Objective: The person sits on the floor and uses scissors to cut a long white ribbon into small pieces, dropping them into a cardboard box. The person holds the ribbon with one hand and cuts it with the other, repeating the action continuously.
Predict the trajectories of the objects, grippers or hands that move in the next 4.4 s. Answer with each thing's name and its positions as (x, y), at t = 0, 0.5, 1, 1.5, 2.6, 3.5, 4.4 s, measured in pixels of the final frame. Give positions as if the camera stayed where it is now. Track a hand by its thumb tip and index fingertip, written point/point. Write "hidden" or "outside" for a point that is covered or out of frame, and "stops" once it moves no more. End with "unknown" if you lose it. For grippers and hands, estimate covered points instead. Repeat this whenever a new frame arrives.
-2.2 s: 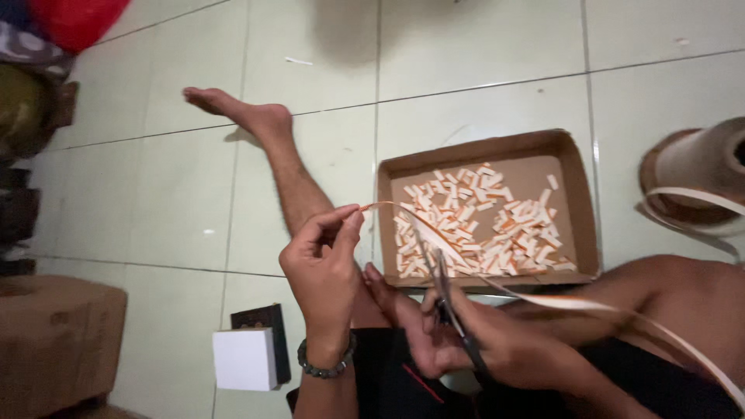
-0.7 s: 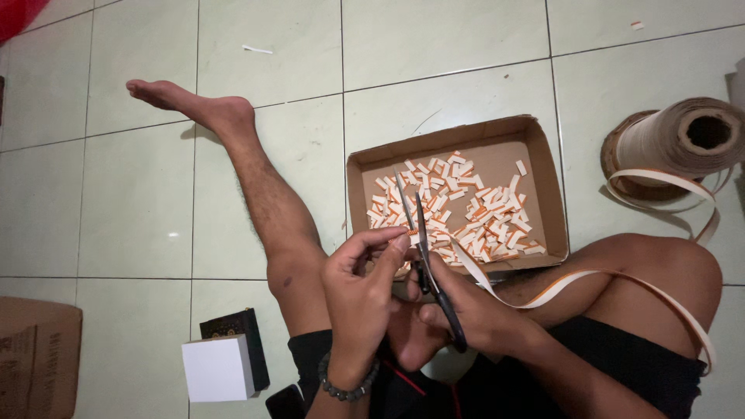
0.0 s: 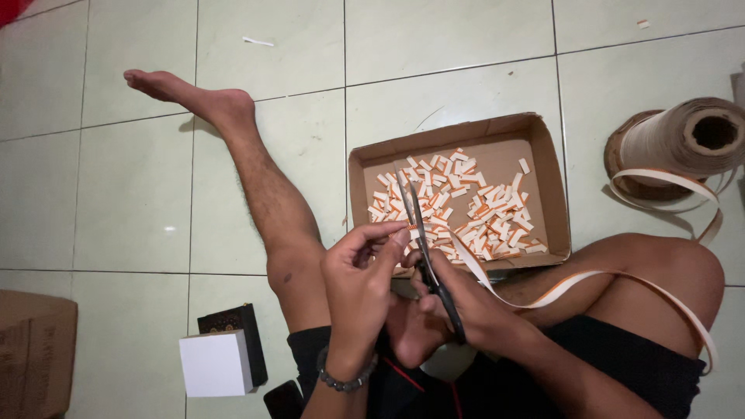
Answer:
black-handled scissors: (423, 242) (423, 242) (440, 234) (491, 208) (490, 229) (460, 189) (463, 219)
long white ribbon with orange edge: (530, 306) (524, 303) (524, 277) (582, 275) (478, 288) (482, 297) (472, 309)
left hand: (403, 234)/(406, 229) (404, 230)/(406, 224) (411, 226)/(414, 215) (403, 227)/(388, 202) (404, 238)/(402, 232) (403, 226)/(401, 219) (417, 231)/(415, 213)
right hand: (422, 302)/(405, 273) (417, 288)/(411, 267) (423, 266)/(422, 254) (493, 240)/(498, 215) (470, 276)/(474, 246) (439, 220)/(441, 201) (436, 235)/(449, 211)

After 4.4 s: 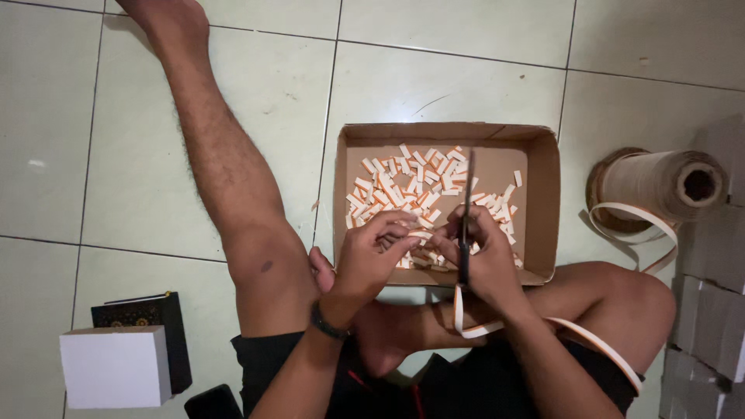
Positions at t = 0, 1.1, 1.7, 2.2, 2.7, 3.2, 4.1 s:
black-handled scissors: (464, 230) (468, 220) (464, 221) (467, 223) (466, 224) (427, 329) (413, 271)
long white ribbon with orange edge: (468, 333) (466, 334) (465, 333) (467, 335) (467, 333) (466, 321) (472, 318)
left hand: (418, 238)/(418, 218) (423, 235)/(426, 228) (421, 235)/(423, 234) (423, 238)/(425, 235) (422, 240)/(422, 235) (399, 228)/(400, 231) (405, 240)/(407, 244)
right hand: (432, 243)/(449, 218) (429, 246)/(444, 221) (429, 245)/(444, 218) (428, 249)/(444, 221) (434, 241)/(445, 209) (407, 365)/(403, 334) (398, 307)/(395, 270)

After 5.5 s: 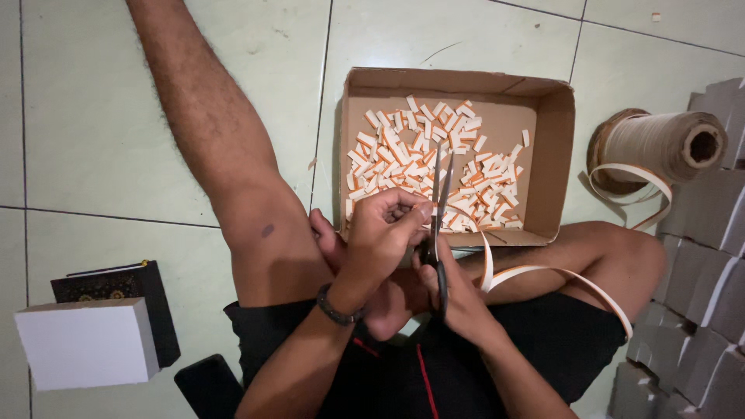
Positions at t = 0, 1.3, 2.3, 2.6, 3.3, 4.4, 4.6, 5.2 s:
black-handled scissors: (435, 228) (524, 184) (495, 193) (497, 191) (495, 193) (503, 193) (505, 193) (499, 192)
long white ribbon with orange edge: (494, 280) (508, 274) (485, 288) (484, 289) (485, 292) (494, 302) stops
left hand: (431, 207)/(431, 206) (430, 200)/(429, 195) (441, 201)/(444, 196) (440, 201)/(436, 176) (449, 202)/(444, 185) (455, 207)/(455, 202) stops
right hand: (422, 260)/(413, 245) (488, 207)/(490, 185) (453, 215)/(472, 191) (457, 215)/(474, 187) (455, 215)/(469, 184) (463, 217)/(475, 184) stops

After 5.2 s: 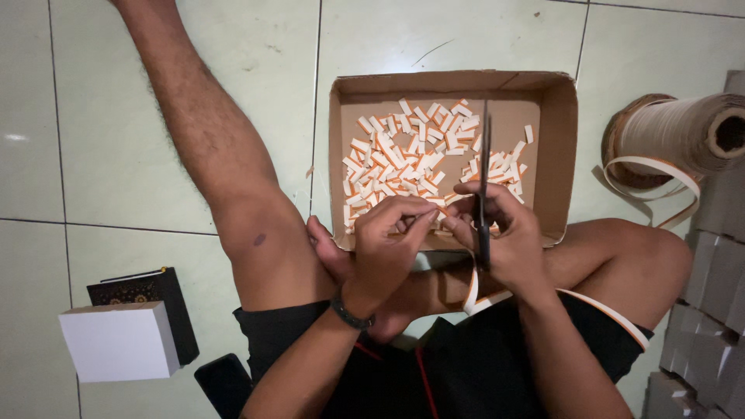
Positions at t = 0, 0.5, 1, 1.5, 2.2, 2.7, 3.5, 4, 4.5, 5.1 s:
black-handled scissors: (483, 196) (484, 196) (485, 196) (483, 204) (414, 269) (417, 246) (417, 233) stops
long white ribbon with orange edge: (473, 310) (475, 312) (476, 310) (472, 308) (478, 283) (472, 283) (482, 291) (482, 294) (483, 291) (481, 280)
left hand: (433, 211)/(435, 208) (440, 217)/(444, 209) (435, 215)/(440, 208) (427, 216)/(432, 213) (379, 200)/(382, 194) (382, 210)/(386, 203) (391, 216)/(392, 208) (396, 218)/(398, 207) stops
right hand: (444, 225)/(457, 190) (444, 227)/(460, 192) (442, 227)/(457, 193) (447, 226)/(464, 187) (394, 312)/(400, 282) (400, 287)/(399, 254) (400, 270)/(399, 237) (394, 271)/(402, 226) (393, 266)/(398, 224) (406, 266)/(401, 231)

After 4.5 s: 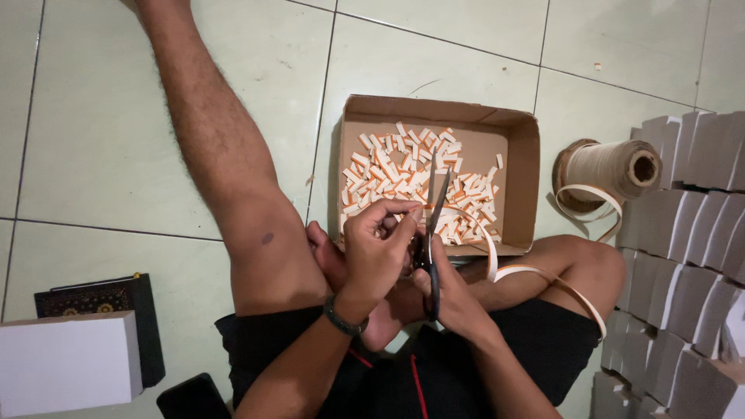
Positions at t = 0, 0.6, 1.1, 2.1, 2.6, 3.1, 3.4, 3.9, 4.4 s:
black-handled scissors: (428, 232) (429, 230) (446, 233) (506, 210) (481, 216) (482, 209) (480, 203) (475, 207) (472, 209)
long white ribbon with orange edge: (499, 274) (492, 268) (495, 260) (479, 276) (476, 294) (462, 287) (461, 288) (464, 295) (465, 295)
left hand: (425, 214)/(426, 206) (420, 215)/(422, 206) (412, 202)/(417, 194) (418, 205)/(413, 177) (422, 206)/(424, 197) (427, 212)/(432, 207) (424, 211)/(430, 208) (430, 213)/(435, 207) (432, 218)/(436, 211)
right hand: (409, 260)/(406, 226) (419, 261)/(407, 234) (423, 263)/(427, 242) (472, 233)/(475, 214) (459, 238)/(459, 247) (438, 226)/(460, 201) (438, 227)/(456, 202) stops

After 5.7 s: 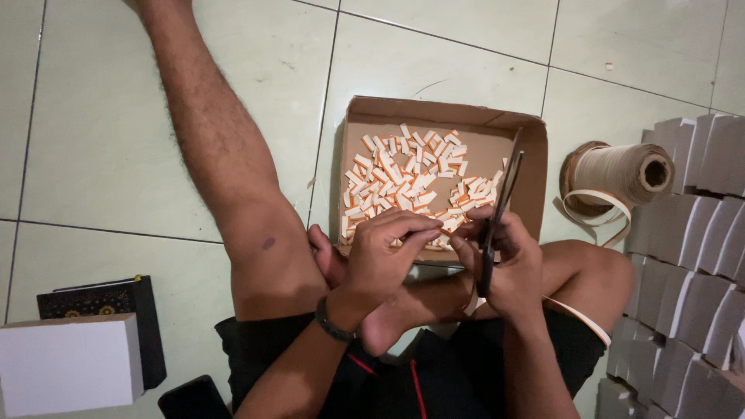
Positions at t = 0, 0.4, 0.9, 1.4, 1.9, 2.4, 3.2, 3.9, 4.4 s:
black-handled scissors: (494, 221) (479, 228) (517, 273) (435, 291) (429, 241) (430, 239) (430, 238) (433, 241) (483, 230)
long white ribbon with orange edge: (474, 305) (473, 309) (486, 287) (503, 273) (499, 279) (501, 280) (501, 279) (494, 276) (463, 275)
left hand: (438, 229)/(442, 227) (444, 241)/(446, 229) (421, 220)/(423, 219) (411, 211)/(411, 205) (420, 218)/(422, 218) (420, 219)/(422, 221) (421, 221)/(424, 223) (425, 229)/(428, 220) (418, 212)/(422, 193)
right hand: (450, 244)/(469, 215) (449, 251)/(461, 220) (475, 303)/(483, 259) (424, 322)/(421, 299) (421, 285)/(412, 270) (427, 287)/(412, 262) (423, 283)/(412, 264) (427, 278)/(414, 260) (446, 253)/(463, 225)

